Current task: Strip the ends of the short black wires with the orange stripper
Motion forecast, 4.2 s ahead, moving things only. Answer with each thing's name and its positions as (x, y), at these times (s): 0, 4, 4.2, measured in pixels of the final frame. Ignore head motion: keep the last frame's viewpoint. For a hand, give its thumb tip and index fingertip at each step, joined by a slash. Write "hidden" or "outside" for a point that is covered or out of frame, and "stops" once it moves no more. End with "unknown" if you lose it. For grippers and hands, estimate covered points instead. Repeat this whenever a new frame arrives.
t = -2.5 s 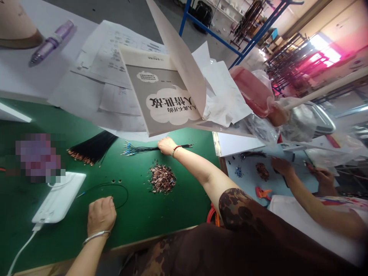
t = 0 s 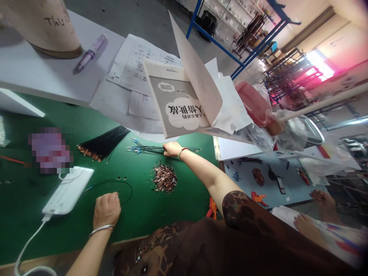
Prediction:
bundle of short black wires with blue tips: (158, 150) (191, 145) (188, 145)
right hand: (166, 152)/(166, 150) (199, 151)/(193, 147) (198, 152)/(192, 147)

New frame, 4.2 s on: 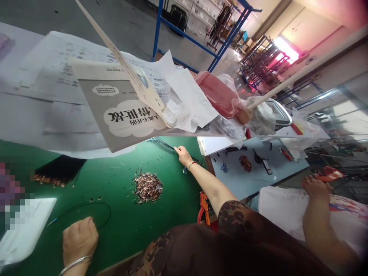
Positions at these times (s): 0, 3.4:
bundle of short black wires with blue tips: (170, 146) (146, 156)
right hand: (181, 152)/(174, 148) (158, 162)/(149, 156)

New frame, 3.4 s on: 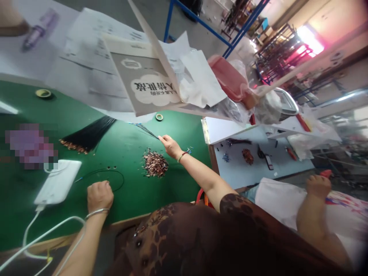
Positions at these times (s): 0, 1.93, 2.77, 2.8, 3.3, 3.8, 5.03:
bundle of short black wires with blue tips: (155, 136) (154, 149) (156, 154) (155, 158) (162, 182) (151, 153) (155, 135)
single short black wire with blue tip: (116, 171) (106, 183) hidden hidden hidden (105, 178) hidden
left hand: (110, 185)/(109, 186) (82, 206)/(77, 204) unknown
right hand: (166, 143)/(158, 137) (163, 146)/(157, 147) (167, 158)/(157, 156) (167, 164)/(157, 162) (172, 181)/(164, 181) (167, 156)/(155, 155) (193, 193)/(192, 194)

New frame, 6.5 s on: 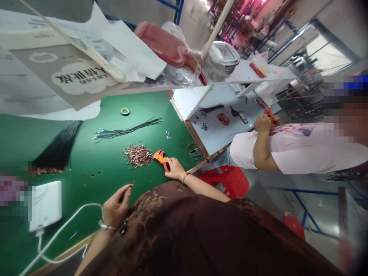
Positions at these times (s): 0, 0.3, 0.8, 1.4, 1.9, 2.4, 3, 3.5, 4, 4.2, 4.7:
single short black wire with blue tip: (91, 223) (93, 220) (112, 204) (118, 188) (120, 186) (123, 189) (123, 204) (137, 176) (128, 181) (127, 180) (130, 171)
orange wire stripper: (163, 160) (168, 159) (171, 155) (172, 158) (171, 159) (170, 161) stops
left hand: (130, 191)/(130, 186) (129, 177)/(130, 177) (144, 169)/(143, 170) (148, 157)/(145, 159) (147, 156)/(145, 157) (147, 157)/(148, 157) (140, 175)/(142, 175) (138, 178)/(138, 179) (128, 184)/(129, 184) (126, 183)/(128, 183) (132, 172)/(133, 172)
right hand: (166, 173)/(166, 159) (169, 167)/(166, 162) (172, 165)/(173, 162) (174, 166)/(173, 160) (174, 167)/(173, 160) (175, 166)/(173, 160) (157, 146)/(157, 146) (163, 139)/(165, 130) (164, 139)/(163, 133) (168, 144)/(166, 137) (176, 168)/(175, 159)

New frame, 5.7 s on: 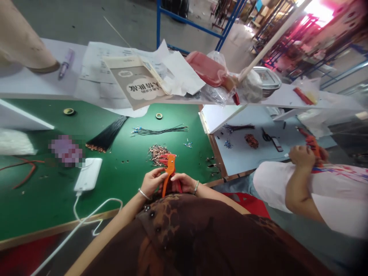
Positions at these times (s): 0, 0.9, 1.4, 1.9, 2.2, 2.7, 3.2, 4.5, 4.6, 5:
single short black wire with blue tip: (161, 172) (140, 161) (144, 159) (149, 160) (149, 160) (149, 160) (148, 161) (149, 157) stops
orange wire stripper: (170, 169) (163, 163) (163, 163) (166, 163) (166, 164) (166, 164) stops
left hand: (168, 173)/(166, 169) (138, 162)/(140, 164) (142, 161)/(144, 162) (147, 162)/(149, 161) (148, 162)/(150, 162) (149, 163)/(150, 164) (147, 162)/(149, 163) (149, 159)/(150, 160) stops
right hand: (171, 180)/(162, 179) (167, 180)/(160, 179) (167, 179)/(158, 177) (171, 178)/(160, 178) (170, 177)/(162, 180) (168, 173)/(167, 180) (168, 168)/(166, 177) (172, 165)/(162, 171) (173, 165)/(162, 171) (171, 162)/(163, 171)

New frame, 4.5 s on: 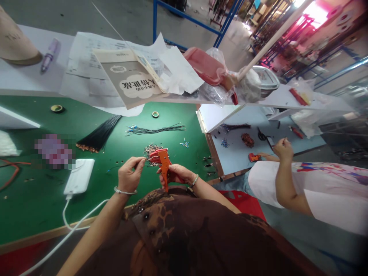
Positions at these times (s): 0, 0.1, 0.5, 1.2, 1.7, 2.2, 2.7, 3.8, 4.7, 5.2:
single short black wire with blue tip: (145, 159) (147, 159) (147, 160) (149, 159) (147, 161) (146, 161) (151, 164) (148, 173) (150, 164) (159, 164)
orange wire stripper: (163, 163) (163, 163) (164, 163) (165, 163) (164, 162) (172, 157) (172, 180) (173, 179) (178, 161) (166, 161)
left hand: (145, 161)/(146, 161) (146, 161)/(147, 161) (145, 161)/(147, 160) (148, 162)/(149, 162) (148, 162)/(148, 164) (145, 162)/(146, 163) (151, 167)/(152, 166) (146, 175)/(146, 176) (150, 164)/(149, 167) (158, 165)/(158, 169)
right hand: (169, 166)/(159, 173) (171, 166)/(159, 173) (169, 163)/(160, 173) (170, 165)/(162, 174) (165, 167)/(163, 173) (174, 161)/(167, 165) (166, 174)/(166, 169) (164, 154)/(163, 156) (176, 175)/(170, 170) (168, 180)/(160, 168)

